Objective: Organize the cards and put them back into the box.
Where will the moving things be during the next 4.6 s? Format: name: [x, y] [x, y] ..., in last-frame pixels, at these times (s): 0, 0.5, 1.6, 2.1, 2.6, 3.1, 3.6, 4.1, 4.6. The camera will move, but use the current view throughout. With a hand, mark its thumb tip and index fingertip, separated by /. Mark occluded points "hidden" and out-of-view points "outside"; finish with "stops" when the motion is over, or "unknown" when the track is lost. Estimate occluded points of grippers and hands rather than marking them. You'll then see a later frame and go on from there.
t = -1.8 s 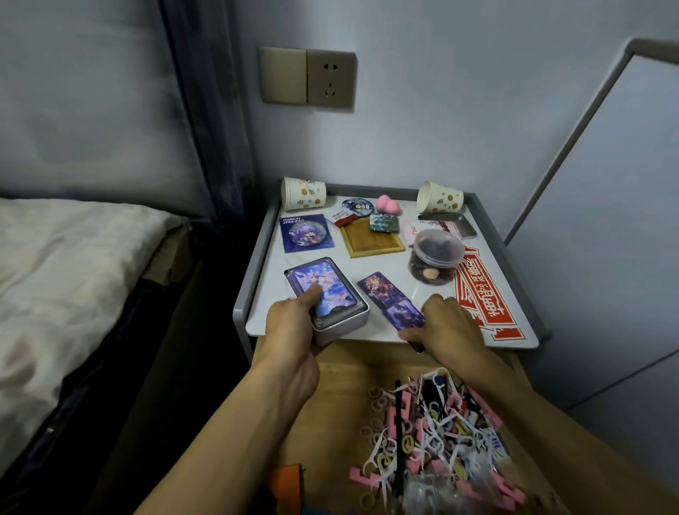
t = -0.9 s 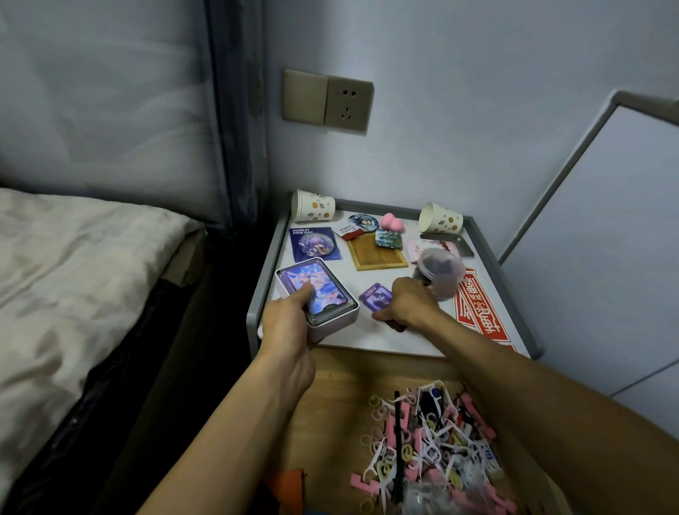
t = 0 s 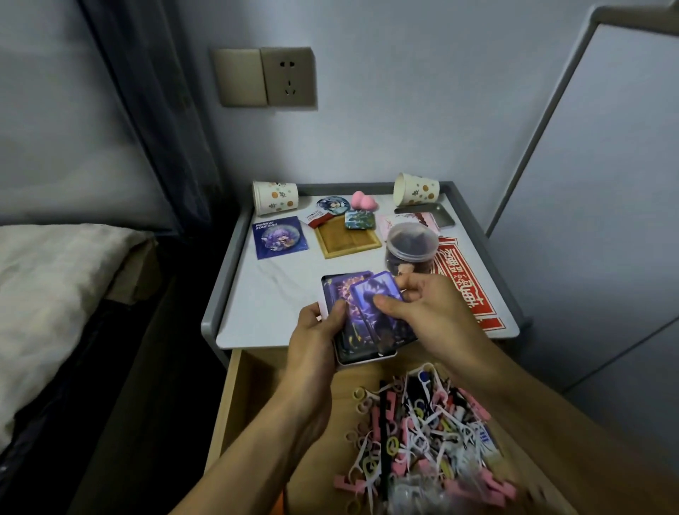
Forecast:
metal card tin base: [358, 323] [357, 325] [353, 332] [351, 327] [349, 324] [326, 286] [337, 287] [327, 282] [332, 287]
white tin lid with picture: [428, 214] [428, 214] [428, 214] [428, 214] [428, 214] [428, 214] [428, 214] [410, 225] [426, 193]
light purple character card: [383, 309] [377, 311] [348, 323] [348, 320] [345, 318] [319, 277] [329, 275] [319, 268] [329, 274]
pink tissue packet: [405, 223] [405, 223] [405, 223] [405, 223] [405, 223] [405, 223] [376, 241] [384, 244] [384, 244]
left hand: [343, 299]/[348, 300] [344, 301]/[348, 302] [340, 308]/[354, 316] [340, 300]/[355, 311] [341, 298]/[349, 310] [317, 270]/[330, 278] [327, 270]/[339, 279] [318, 264]/[329, 272] [325, 270]/[336, 279]
right hand: [374, 297]/[373, 292] [367, 298]/[386, 286] [346, 348]/[341, 277] [346, 345]/[337, 279] [341, 341]/[334, 279] [388, 201]/[398, 195] [369, 233]/[376, 243] [428, 216]/[437, 222] [452, 178]/[453, 171]

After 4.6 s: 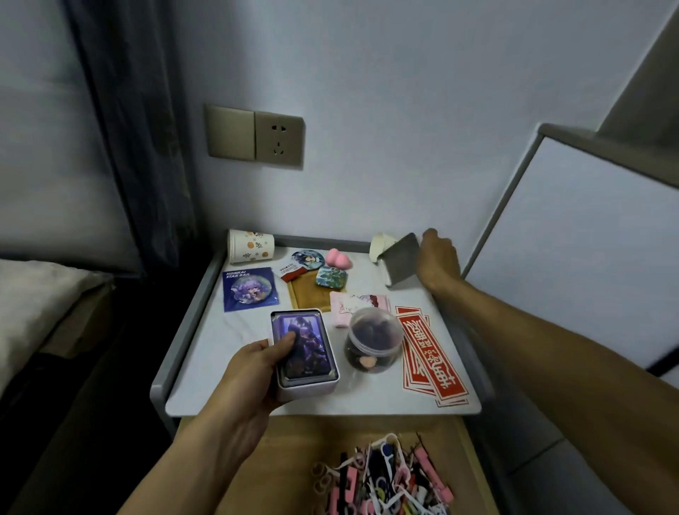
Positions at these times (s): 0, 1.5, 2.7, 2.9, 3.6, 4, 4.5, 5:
metal card tin base: [303, 354] [306, 383] [184, 343] [183, 345] [214, 360] [297, 399] [320, 415] [313, 416]
white tin lid with picture: [400, 259] [339, 379] [239, 376] [229, 373] [267, 369] [316, 392] [334, 405] [325, 408]
light purple character card: [303, 346] [298, 366] [182, 333] [181, 336] [214, 352] [287, 376] hidden hidden
left hand: [298, 336]/[308, 344] [304, 360]/[318, 362] [174, 328]/[186, 328] [176, 329]/[185, 330] [200, 342]/[228, 340] [278, 367]/[314, 357] [298, 370]/[338, 363] [303, 363]/[336, 361]
right hand: [424, 248]/[426, 242] [321, 399]/[342, 313] [254, 356]/[285, 332] [242, 374]/[267, 332] [284, 374]/[324, 305] [299, 388]/[329, 346] [309, 398]/[341, 349] [303, 397]/[339, 342]

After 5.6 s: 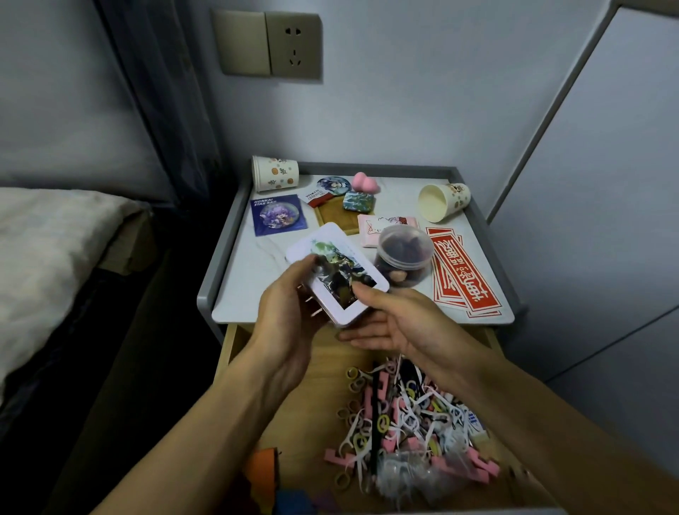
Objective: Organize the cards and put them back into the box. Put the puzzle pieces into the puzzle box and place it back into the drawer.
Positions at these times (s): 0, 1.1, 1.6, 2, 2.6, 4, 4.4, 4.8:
metal card tin base: [329, 294] [303, 386] [285, 370] stops
white tin lid with picture: [336, 272] [304, 376] [285, 360] [280, 358] [276, 361] stops
square wooden puzzle tray: [338, 216] [338, 216] [338, 216] [338, 216] [338, 216] [311, 213] [258, 268] [201, 262]
left hand: [309, 252]/[332, 264] [278, 340]/[272, 378] [219, 366]/[216, 360] [218, 362]/[216, 354] [218, 360]/[210, 356] [252, 246]/[268, 256] [257, 282]/[261, 272] [196, 277]/[191, 272]
right hand: [351, 289]/[342, 298] [319, 387]/[313, 395] [300, 359]/[307, 367] [293, 354]/[304, 362] [286, 358]/[298, 370] [290, 204]/[313, 214] [262, 314]/[270, 308] [249, 467]/[246, 428]

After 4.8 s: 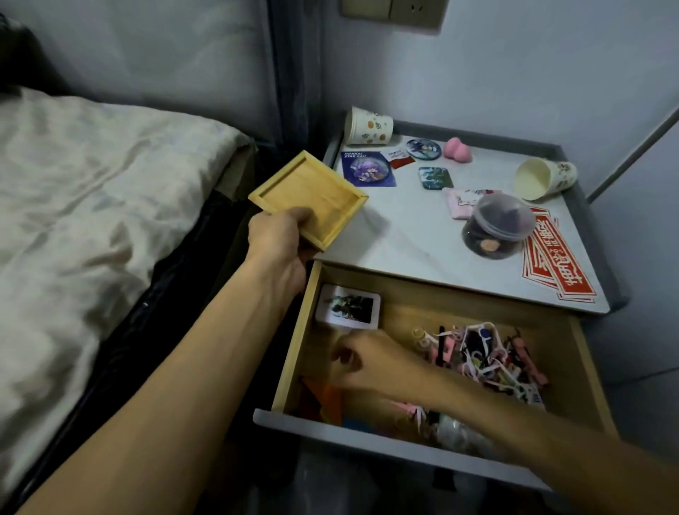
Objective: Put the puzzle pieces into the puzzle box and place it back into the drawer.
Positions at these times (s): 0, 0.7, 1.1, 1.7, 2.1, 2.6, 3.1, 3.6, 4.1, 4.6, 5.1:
square wooden puzzle tray: [309, 199] [314, 201] [316, 202] [316, 205] [313, 208] [378, 218] [456, 283] [454, 280] [456, 291] [452, 286] [446, 287]
large orange triangle piece: [326, 396] [346, 360] [327, 386] [320, 396] [328, 368] [446, 298] [476, 277] [494, 249] [477, 291] [466, 303] [460, 305]
large green triangle piece: hidden [319, 400] [319, 400] [320, 392] [322, 386] [418, 313] [466, 297] [454, 296] [450, 309] [446, 304] [439, 305]
left hand: [309, 210]/[301, 206] [313, 211]/[303, 208] [316, 213]/[307, 210] [313, 214]/[303, 210] [306, 218]/[300, 210] [375, 237]/[371, 216] [431, 258]/[449, 270] [441, 275]/[441, 274] [438, 294]/[435, 279] [431, 289]/[428, 273] [426, 291]/[422, 271]
right hand: [330, 387]/[326, 356] [333, 360]/[330, 358] [332, 388]/[311, 376] [312, 390]/[318, 366] [325, 387]/[318, 359] [418, 311]/[426, 286] [451, 286]/[452, 275] [482, 245]/[471, 235] [462, 290]/[467, 266] [472, 265]/[475, 248] [465, 274]/[461, 271]

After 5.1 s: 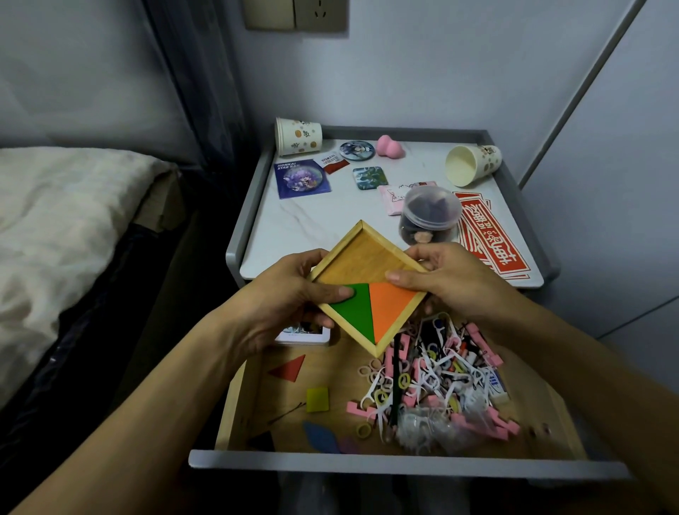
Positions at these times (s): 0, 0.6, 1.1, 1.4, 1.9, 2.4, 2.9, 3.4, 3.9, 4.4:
square wooden puzzle tray: [369, 288] [357, 260] [350, 260] [348, 257] [274, 227] [264, 227] [264, 229] [262, 227] [269, 229] [276, 235]
large orange triangle piece: [389, 303] [372, 280] [360, 282] [355, 282] [296, 242] [282, 240] [283, 242] [282, 240] [287, 244] [293, 248]
large green triangle piece: [358, 308] [331, 266] [323, 263] [319, 256] [246, 236] [235, 235] [235, 236] [233, 235] [240, 238] [247, 239]
blue parallelogram piece: [321, 437] [321, 437] [321, 437] [321, 437] [321, 437] [321, 437] [321, 437] [313, 434] [313, 436] [310, 413]
small pink triangle piece: [349, 446] [349, 446] [349, 446] [349, 446] [349, 446] [338, 434] [327, 423] [325, 434] [325, 431] [326, 402]
left hand: [350, 295]/[348, 274] [355, 275]/[347, 265] [345, 281]/[343, 267] [352, 273]/[329, 256] [282, 246]/[266, 232] [270, 242]/[254, 230] [269, 241]/[252, 230] [268, 240]/[249, 229] [273, 245]/[258, 232] [280, 250]/[269, 233]
right hand: [388, 271]/[387, 268] [389, 247]/[379, 263] [367, 266]/[366, 259] [365, 264]/[362, 256] [332, 396]/[329, 394] [331, 419]/[325, 421] [318, 424]/[318, 421] [322, 413]/[326, 410] [319, 415]/[320, 413] [319, 409]/[317, 402]

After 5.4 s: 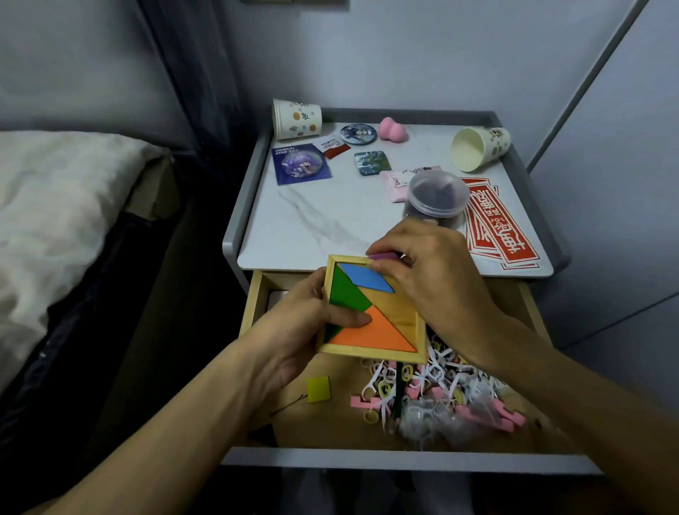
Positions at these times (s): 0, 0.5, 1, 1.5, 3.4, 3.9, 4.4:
square wooden puzzle tray: [372, 308] [352, 307] [353, 309] [354, 309] [233, 229] [239, 231] [260, 241]
large orange triangle piece: [373, 334] [349, 334] [350, 334] [352, 335] [250, 248] [255, 249] [275, 260]
large green triangle piece: [345, 296] [327, 306] [326, 307] [327, 309] [214, 249] [219, 251] [239, 261]
blue parallelogram piece: [365, 277] [347, 273] [342, 272] [349, 275] [199, 213] [204, 214] [230, 222]
small pink triangle piece: [384, 256] [383, 264] [350, 295] [349, 293] [218, 219] [224, 220] [244, 229]
left hand: [367, 327]/[368, 281] [345, 272]/[348, 277] [338, 269]/[348, 277] [341, 270]/[350, 281] [223, 213]/[216, 226] [228, 214]/[223, 227] [265, 231]/[251, 233]
right hand: [369, 261]/[368, 253] [374, 262]/[369, 253] [354, 291]/[353, 283] [353, 292]/[356, 257] unknown

